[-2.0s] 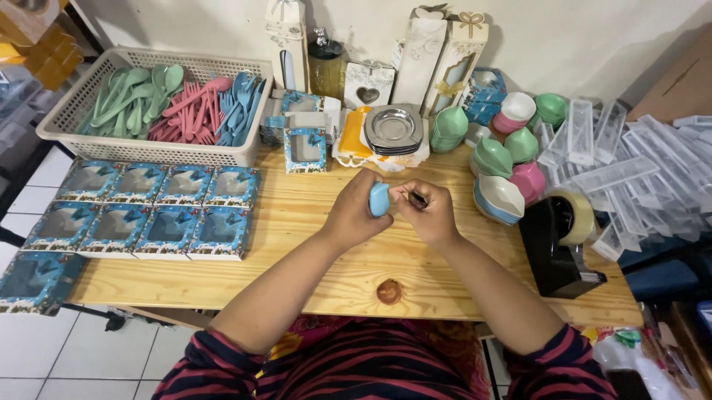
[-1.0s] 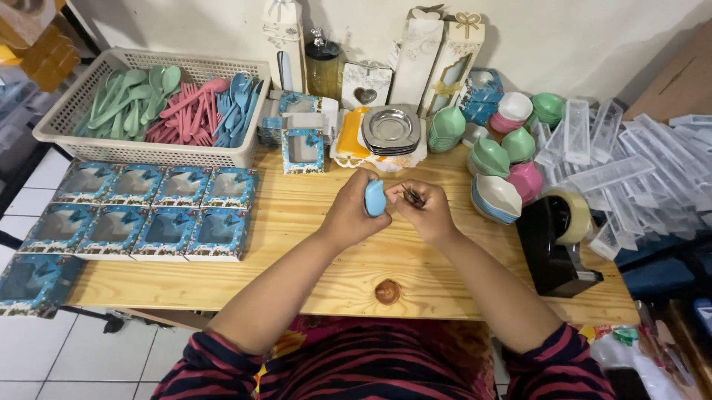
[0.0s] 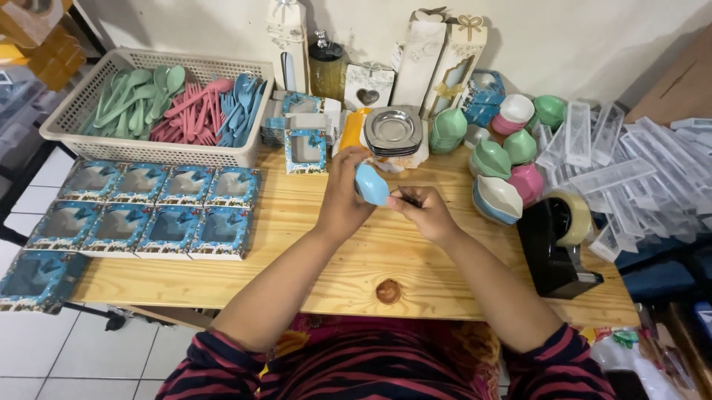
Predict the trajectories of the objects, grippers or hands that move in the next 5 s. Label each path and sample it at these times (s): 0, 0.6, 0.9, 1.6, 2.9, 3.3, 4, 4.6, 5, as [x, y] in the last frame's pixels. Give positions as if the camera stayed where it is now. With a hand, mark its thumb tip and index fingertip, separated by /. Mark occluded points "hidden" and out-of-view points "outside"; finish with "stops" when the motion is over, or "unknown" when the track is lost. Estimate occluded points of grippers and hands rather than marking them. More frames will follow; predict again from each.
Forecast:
black thread snips: [409, 200] [403, 203] [383, 197] [380, 205] [383, 199] [384, 192] [384, 203] [382, 209] [408, 177]
left hand: [376, 197]/[369, 155] [364, 168]/[364, 152] [357, 164]/[369, 160] [360, 166]/[378, 170] [357, 167]/[376, 166] [358, 166]/[377, 166] [356, 168]/[374, 167] [362, 170]/[380, 169] [363, 172]/[382, 169]
right hand: [388, 199]/[389, 202] [385, 198]/[380, 201] [387, 200]/[379, 184] [383, 212]/[376, 198] [391, 208]/[379, 192] [393, 200]/[383, 185] [385, 213]/[380, 201] [387, 216]/[377, 202] [413, 184]/[404, 164]

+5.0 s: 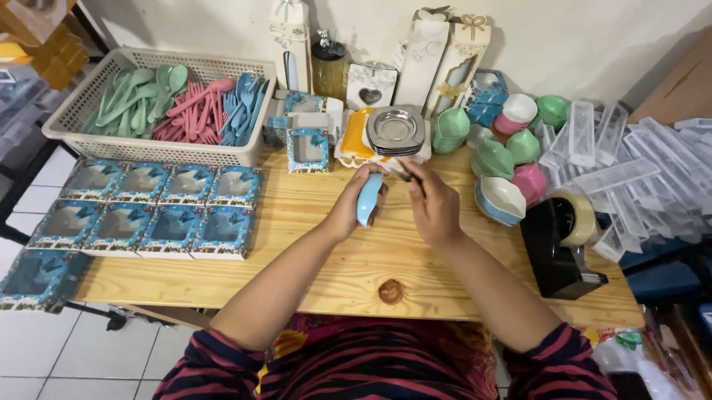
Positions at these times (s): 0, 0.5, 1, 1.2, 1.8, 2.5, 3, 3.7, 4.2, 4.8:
black thread snips: [411, 178] [394, 223] [395, 231] [389, 235] [387, 244] [393, 234] [394, 197] [386, 201] [386, 204] [389, 192]
left hand: [366, 172]/[385, 170] [368, 176]/[389, 172] [366, 175]/[386, 170] [363, 174]/[386, 169] [365, 173]/[380, 166] [375, 186]/[380, 160] [361, 170]/[374, 168] [364, 166]/[377, 170] [367, 169]/[379, 170] [360, 169]/[376, 168]
right hand: [416, 185]/[407, 165] [386, 218]/[380, 193] [382, 221]/[376, 199] [381, 224]/[371, 203] [373, 233]/[364, 222] [373, 221]/[380, 222] [394, 203]/[390, 181] [390, 209]/[381, 186] [391, 211]/[382, 192] [393, 199]/[383, 173]

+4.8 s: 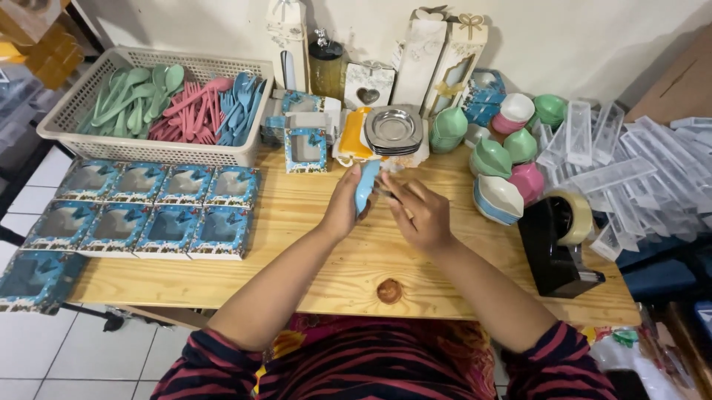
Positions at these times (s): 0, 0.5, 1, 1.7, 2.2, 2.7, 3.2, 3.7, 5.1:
blue leaf-shaped dish: [366, 187] [368, 193] [372, 199] [377, 207] [381, 201] [371, 185] [373, 185] [379, 193] [375, 194]
black thread snips: [387, 191] [393, 199] [388, 199] [401, 210] [411, 211] [404, 214] [397, 219] [402, 200] [398, 202]
left hand: [358, 168]/[374, 167] [353, 169]/[381, 173] [366, 172]/[385, 177] [375, 180]/[394, 186] [377, 182]/[391, 181] [364, 181]/[371, 167] [366, 181]/[370, 167] [371, 179]/[390, 175] [363, 179]/[384, 183]
right hand: [391, 198]/[381, 173] [388, 208]/[389, 183] [389, 206]/[385, 188] [383, 208]/[384, 189] [382, 213]/[391, 204] [391, 206]/[387, 205] [383, 211]/[380, 211] [393, 206]/[395, 190] [394, 208]/[388, 183]

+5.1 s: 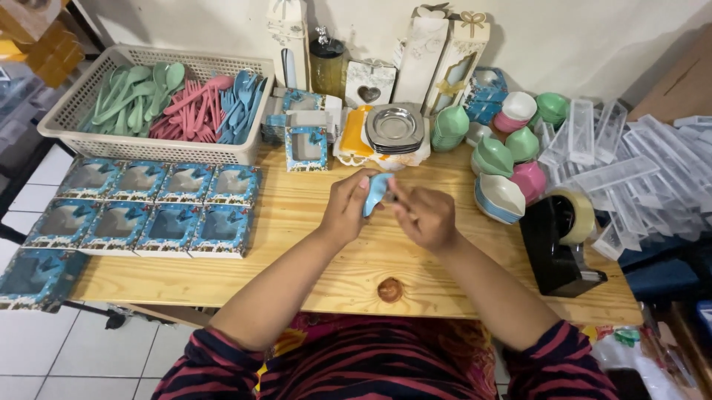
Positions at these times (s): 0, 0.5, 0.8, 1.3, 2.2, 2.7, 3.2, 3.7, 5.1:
blue leaf-shaped dish: [376, 193] [370, 189] [367, 194] [377, 218] [378, 215] [381, 222] [382, 226] [380, 224] [377, 212]
black thread snips: [398, 201] [414, 169] [420, 168] [406, 202] [419, 194] [425, 195] [427, 190] [427, 183] [443, 174]
left hand: [363, 178]/[384, 182] [358, 177]/[385, 177] [358, 172]/[391, 178] [389, 192]/[391, 198] [382, 183]/[398, 200] [387, 194]/[399, 210] [389, 199]/[399, 217] [385, 197]/[399, 215] [381, 183]/[395, 196]
right hand: [394, 208]/[389, 183] [419, 177]/[409, 158] [430, 173]/[413, 160] [391, 194]/[390, 185] [390, 194]/[393, 184] [397, 186]/[399, 184] [398, 183]/[401, 191] [401, 183]/[399, 185] [413, 178]/[415, 174]

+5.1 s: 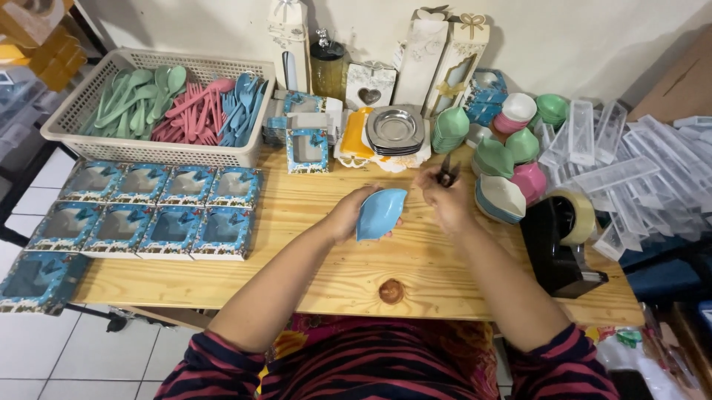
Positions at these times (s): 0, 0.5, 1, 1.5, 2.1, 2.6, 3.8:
black thread snips: [445, 174] [440, 178] [433, 184] [429, 190] [428, 189] [431, 179] [398, 194]
left hand: [383, 184]/[397, 196] [369, 172]/[398, 194] [369, 171]/[398, 198] [375, 176]/[403, 211] [381, 181]/[405, 201] [396, 203]/[400, 195] [390, 197]/[391, 197]
right hand: [415, 179]/[417, 175] [410, 186]/[408, 172] [399, 195]/[401, 176] [397, 207]/[395, 186] [404, 201]/[398, 185] [442, 164]/[423, 158] [401, 196]/[389, 178]

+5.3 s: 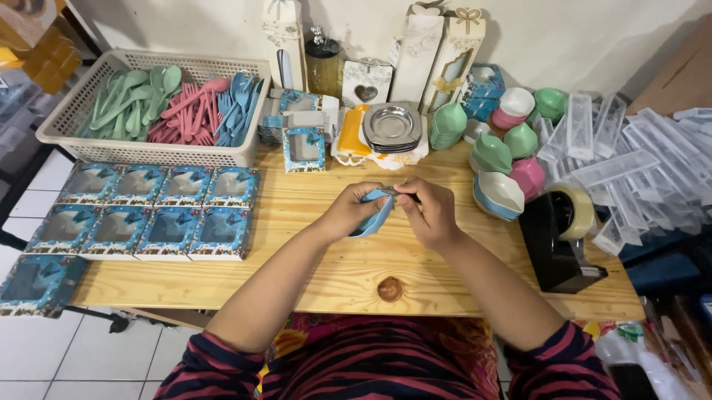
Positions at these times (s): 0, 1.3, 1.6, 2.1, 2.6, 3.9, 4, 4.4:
blue leaf-shaped dish: [376, 211] [374, 207] [365, 202] stops
black thread snips: [405, 194] [411, 186] [396, 187] [396, 194] [393, 198] [392, 209] [384, 220] [394, 210]
left hand: [392, 198]/[387, 203] [386, 193]/[389, 193] [376, 184]/[382, 184] [378, 195]/[385, 193] [374, 193]/[381, 191] stops
right hand: [401, 195]/[398, 191] [409, 187]/[406, 176] [394, 194]/[392, 171] [388, 198]/[387, 179] [385, 199]/[384, 184] [382, 210]/[380, 196] [379, 219]/[374, 206] [383, 210]/[381, 198]

